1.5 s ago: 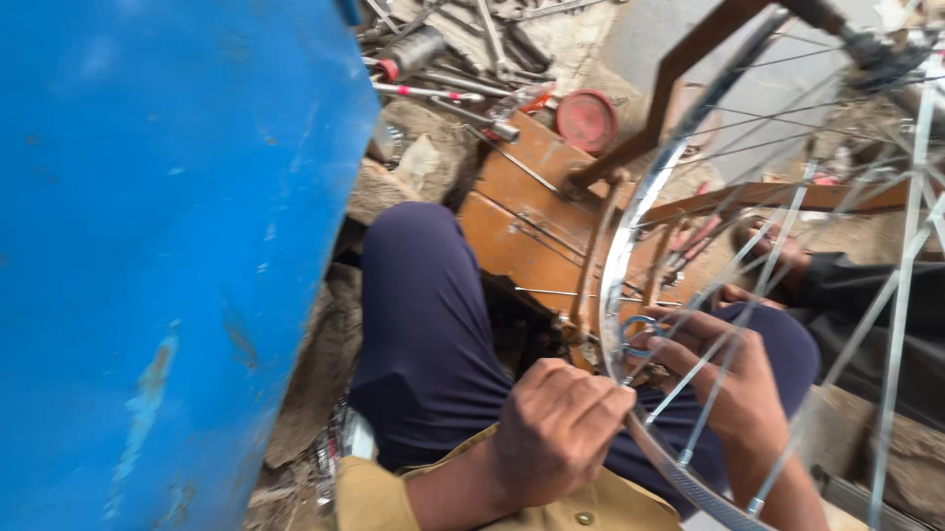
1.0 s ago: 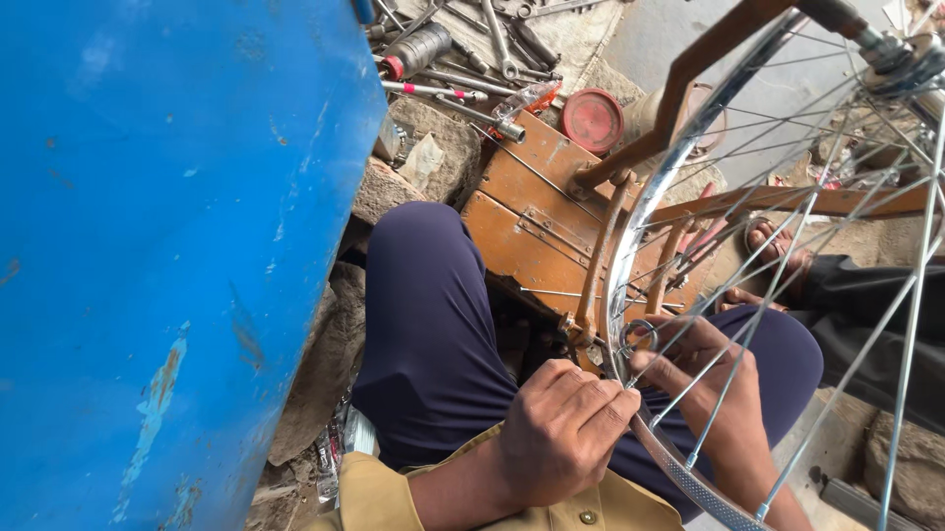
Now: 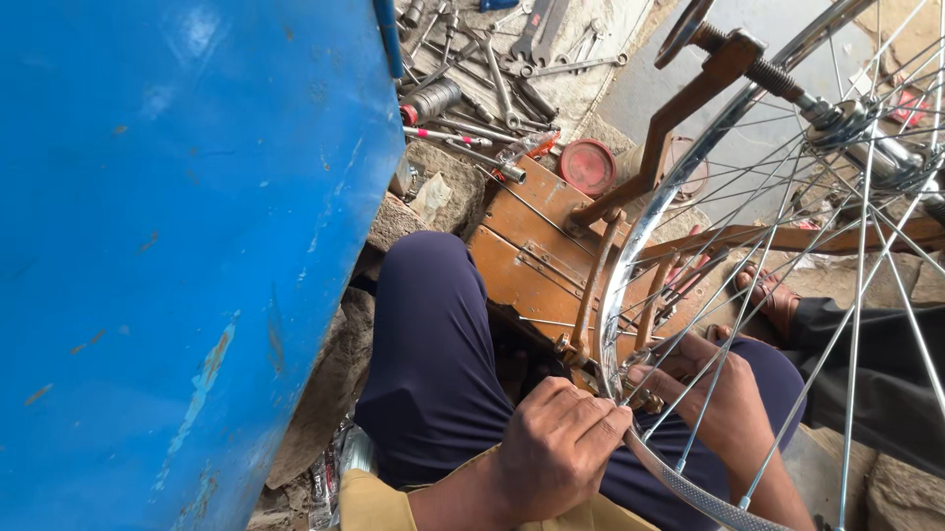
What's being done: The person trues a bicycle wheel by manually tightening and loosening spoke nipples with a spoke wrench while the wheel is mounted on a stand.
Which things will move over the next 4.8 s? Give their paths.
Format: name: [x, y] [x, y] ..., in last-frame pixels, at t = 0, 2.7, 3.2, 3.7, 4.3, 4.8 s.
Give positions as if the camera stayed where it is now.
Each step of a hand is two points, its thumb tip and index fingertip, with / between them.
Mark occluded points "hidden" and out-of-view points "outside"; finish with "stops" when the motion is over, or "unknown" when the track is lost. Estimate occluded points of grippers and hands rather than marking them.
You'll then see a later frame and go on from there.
chrome spoked bicycle wheel: [805, 243] hidden hidden [861, 232] [837, 213] [932, 210]
right hand: [636, 374]/[654, 366] [725, 372]/[707, 373] [721, 371]/[705, 375] [723, 378]/[710, 383] [708, 395]/[708, 375] [697, 386]/[702, 376]

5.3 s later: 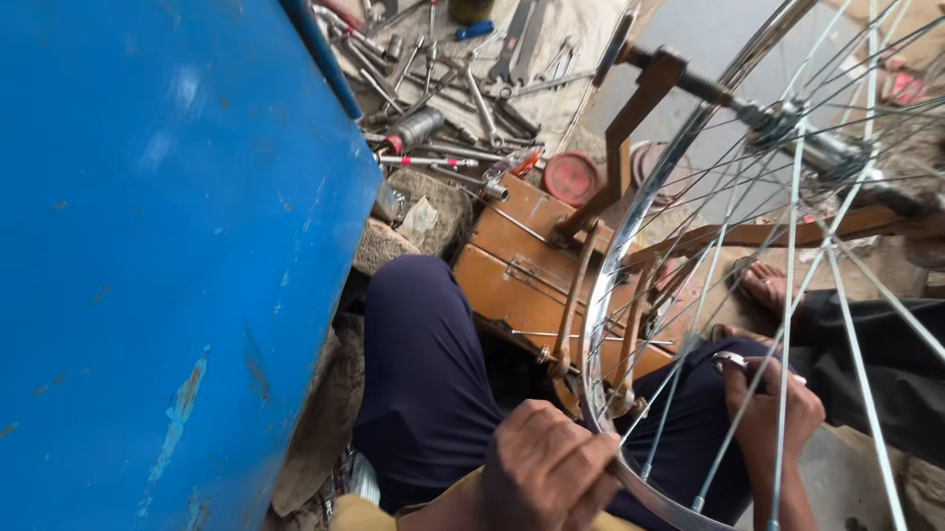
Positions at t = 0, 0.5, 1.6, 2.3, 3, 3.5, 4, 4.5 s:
chrome spoked bicycle wheel: [790, 236] [700, 251] [691, 252] [675, 254] [692, 258] [692, 265] [691, 266] [700, 272]
ring-shaped metal spoke wrench: [729, 361] [719, 353] [719, 347] [727, 339] [745, 340] [663, 372] [624, 363] [620, 365]
left hand: [624, 474]/[608, 438] [632, 506]/[630, 483] [584, 447]/[576, 421] [626, 512]/[616, 479] [589, 463]/[581, 428] [590, 464]/[580, 432] [591, 465]/[579, 432] [596, 473]/[586, 440]
right hand: [725, 365]/[747, 368] [718, 359]/[732, 370] [724, 352]/[734, 359] [735, 347]/[741, 343] [748, 345]/[752, 342] [678, 370]/[670, 337] [634, 364]/[631, 342] [630, 364]/[630, 342]

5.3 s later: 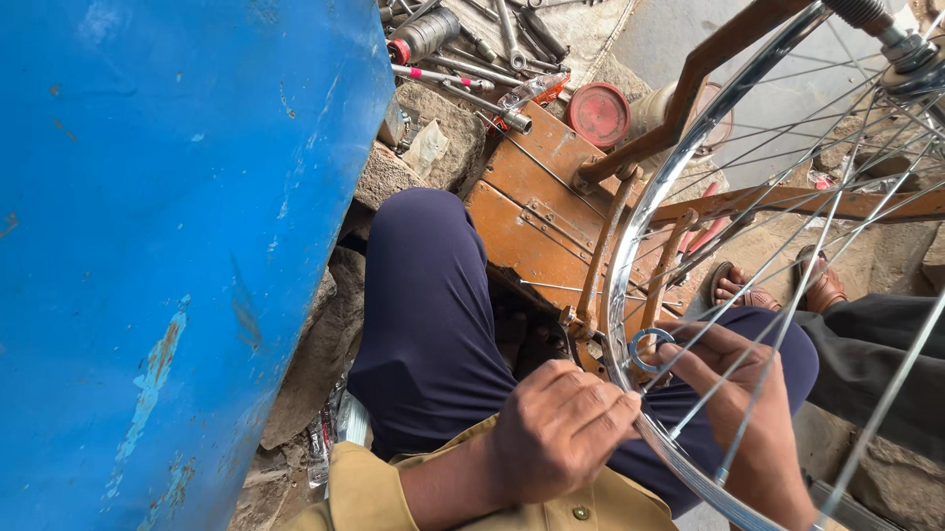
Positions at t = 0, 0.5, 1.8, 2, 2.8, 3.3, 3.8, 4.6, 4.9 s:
chrome spoked bicycle wheel: [809, 243] [807, 244] [797, 243] [800, 244] [797, 248] [793, 251] [797, 253] [783, 253] [783, 254]
ring-shaped metal spoke wrench: [651, 348] [642, 341] [643, 339] [638, 342] [709, 326] [659, 344] [642, 341] stops
left hand: [641, 431]/[636, 396] [634, 421]/[630, 388] [633, 416]/[630, 387] [631, 419]/[632, 392] [628, 419]/[621, 382] [648, 441]/[652, 414] [641, 432]/[647, 407] [640, 430]/[640, 404] [638, 428]/[639, 403]
right hand: [669, 351]/[666, 328] [654, 341]/[653, 326] [642, 351]/[645, 322] [648, 345]/[638, 313] [718, 326]/[717, 301] [680, 348]/[672, 314] [659, 347]/[654, 317] [654, 349]/[664, 329] [651, 353]/[662, 334]

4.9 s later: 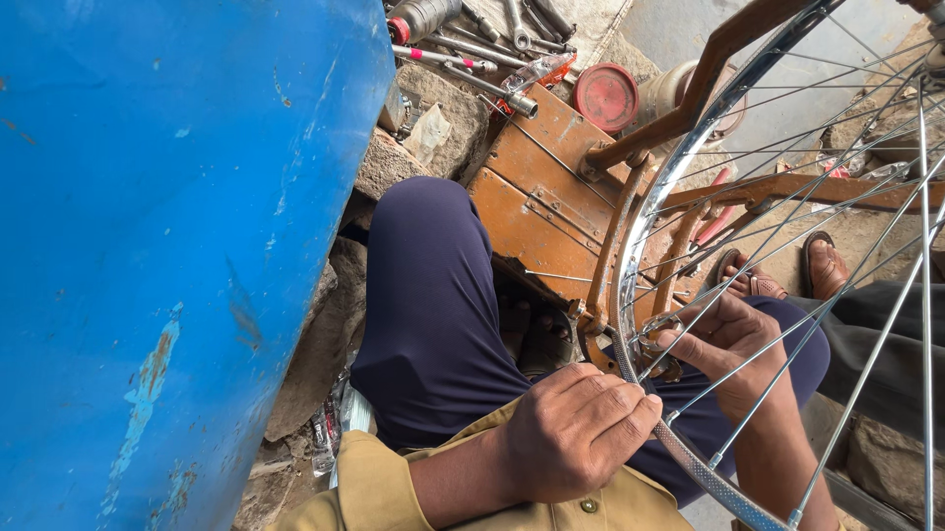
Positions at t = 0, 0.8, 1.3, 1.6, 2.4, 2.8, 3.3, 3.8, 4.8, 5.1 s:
ring-shaped metal spoke wrench: [660, 332] [652, 336] [658, 330] [654, 330] [651, 333] [667, 320] [749, 312] [745, 319] stops
left hand: [651, 424]/[654, 399] [655, 433]/[660, 410] [650, 424]/[653, 401] [651, 418]/[651, 398] [653, 427]/[656, 403] [654, 423]/[657, 405] [713, 483]/[738, 479] [637, 425]/[634, 384] [652, 429]/[641, 389] [654, 431]/[643, 390]
right hand: [663, 342]/[676, 323] [659, 334]/[659, 305] [674, 339]/[669, 302] [654, 338]/[668, 317] [653, 336]/[649, 304] [669, 340]/[665, 305] [764, 316]/[765, 301] [758, 322]/[759, 301] stops

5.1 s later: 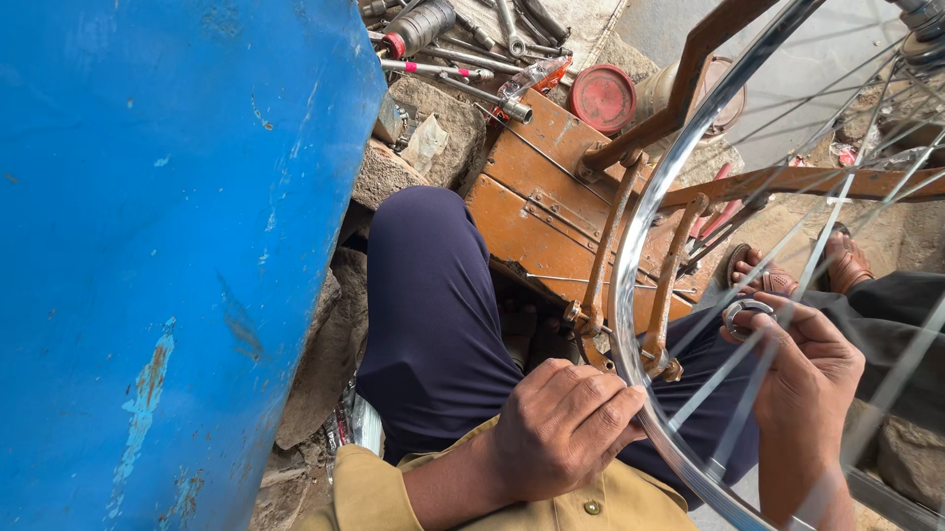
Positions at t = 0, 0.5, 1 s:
left hand: [654, 432]/[641, 392] [687, 493]/[667, 424] [601, 394]/[601, 363]

